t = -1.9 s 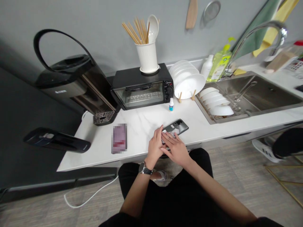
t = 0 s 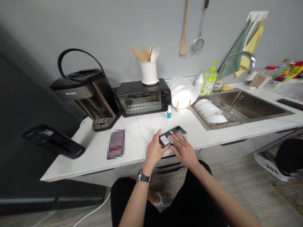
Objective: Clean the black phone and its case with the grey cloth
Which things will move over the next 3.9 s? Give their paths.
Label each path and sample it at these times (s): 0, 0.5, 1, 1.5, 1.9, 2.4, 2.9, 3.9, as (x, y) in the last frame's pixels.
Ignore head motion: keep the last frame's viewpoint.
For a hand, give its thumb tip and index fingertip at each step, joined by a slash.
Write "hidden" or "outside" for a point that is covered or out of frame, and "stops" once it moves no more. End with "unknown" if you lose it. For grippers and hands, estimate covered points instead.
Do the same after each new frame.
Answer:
grey cloth: (176, 137) (172, 133) (179, 134) (171, 135) (186, 132) (171, 138) (186, 132) hidden
left hand: (167, 146)/(161, 130) (163, 145)/(161, 131) (169, 147)/(163, 131) (160, 145)/(162, 131) (168, 146)/(163, 131) (162, 146)/(160, 131) (167, 144)/(160, 134) (164, 143)/(160, 137)
right hand: (172, 147)/(170, 137) (162, 142)/(162, 133) (175, 142)/(175, 132) (160, 145)/(159, 136) (178, 136)/(176, 129) (164, 148)/(159, 139) (183, 135)/(179, 129) (170, 135)/(168, 127)

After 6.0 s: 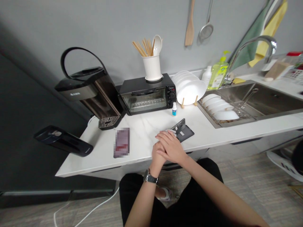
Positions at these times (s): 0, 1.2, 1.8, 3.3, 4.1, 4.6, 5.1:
black phone: (175, 129) (175, 133) (175, 132) (175, 133) stops
grey cloth: (168, 132) hidden hidden hidden hidden hidden (179, 123)
right hand: (155, 151)/(155, 138) (173, 128)/(173, 129) (182, 122)/(180, 125) (180, 119)/(180, 126) (175, 124)/(174, 128) (172, 131)/(167, 132) (180, 122)/(179, 126)

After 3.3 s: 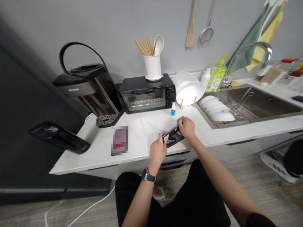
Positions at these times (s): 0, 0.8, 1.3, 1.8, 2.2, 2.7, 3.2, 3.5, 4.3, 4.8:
black phone: (173, 132) (172, 133) (170, 134) (170, 133) (166, 126) (170, 127) (170, 133) (171, 125) stops
grey cloth: hidden hidden hidden (178, 123) (184, 122) (170, 113) (177, 114) stops
left hand: (166, 139)/(164, 136) (166, 139)/(164, 135) (164, 140)/(163, 137) (164, 139)/(163, 137) (164, 124)/(164, 126) (171, 132)/(172, 128) (169, 133)/(170, 133) (171, 131)/(171, 127) (172, 131)/(172, 128) (169, 133)/(169, 132)
right hand: (179, 119)/(178, 126) (173, 124)/(173, 128) (170, 130)/(166, 131) (178, 121)/(177, 126) (188, 117)/(186, 125) (176, 112)/(171, 119) (161, 125)/(158, 123) (179, 110)/(173, 117) (173, 111)/(171, 120) (158, 123)/(160, 126)

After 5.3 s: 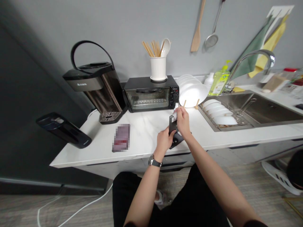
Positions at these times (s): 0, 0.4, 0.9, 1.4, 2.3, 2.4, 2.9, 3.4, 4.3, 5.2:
black phone: (173, 125) (173, 125) (174, 126) (172, 129) (172, 130) (173, 127) (173, 130) (172, 128) (173, 128) (180, 126)
grey cloth: (174, 116) (179, 112) (177, 118) (172, 119) (171, 121) (173, 117) (170, 122) (171, 120) (173, 117) (188, 117)
left hand: (174, 130)/(173, 128) (171, 133)/(171, 133) (174, 131)/(173, 129) (173, 131)/(173, 129) (173, 131)/(173, 130) (174, 131)/(173, 130) (174, 131)/(173, 131) (174, 131)/(172, 130) (174, 131)/(173, 130) (176, 133)/(176, 133)
right hand: (179, 108)/(175, 114) (163, 119)/(163, 122) (180, 108)/(176, 117) (169, 117)/(166, 117) (172, 114)/(169, 117) (179, 111)/(174, 116) (170, 115)/(167, 118) (171, 111)/(169, 116) (176, 109)/(173, 117) (193, 108)/(187, 117)

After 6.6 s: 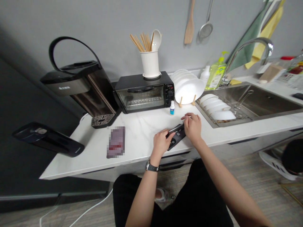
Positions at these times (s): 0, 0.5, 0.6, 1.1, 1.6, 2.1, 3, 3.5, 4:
grey cloth: (185, 120) (175, 132) (183, 125) (165, 126) (171, 129) (187, 118) (178, 121) (170, 127) (161, 134)
left hand: (174, 132)/(172, 135) (171, 133)/(175, 131) (174, 132)/(176, 129) (167, 135)/(169, 135) (170, 132)/(171, 133) (173, 131)/(171, 135) (171, 132)/(171, 135) (172, 131)/(170, 136) (168, 135)/(170, 134)
right hand: (186, 117)/(181, 119) (176, 125)/(175, 127) (185, 118)/(182, 123) (164, 134)/(160, 131) (173, 123)/(169, 125) (186, 116)/(185, 122) (177, 119)/(175, 124) (181, 118)/(179, 123) (162, 136)/(157, 130)

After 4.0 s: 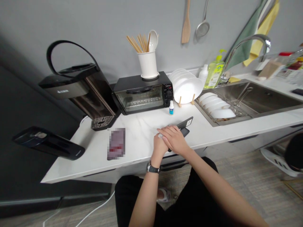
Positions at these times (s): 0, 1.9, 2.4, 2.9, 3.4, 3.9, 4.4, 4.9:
black phone: (180, 126) (177, 127) (177, 128) (178, 127) (179, 125) (170, 122) (172, 124) hidden
grey cloth: (160, 134) (177, 122) (174, 125) (158, 137) (186, 116) (187, 120) (174, 118) (160, 129)
right hand: (162, 137)/(157, 130) (179, 120)/(177, 122) (176, 124)/(174, 123) (160, 138)/(155, 132) (197, 115)/(192, 119) (193, 116)/(189, 121) (180, 115)/(172, 113) (160, 126)/(158, 127)

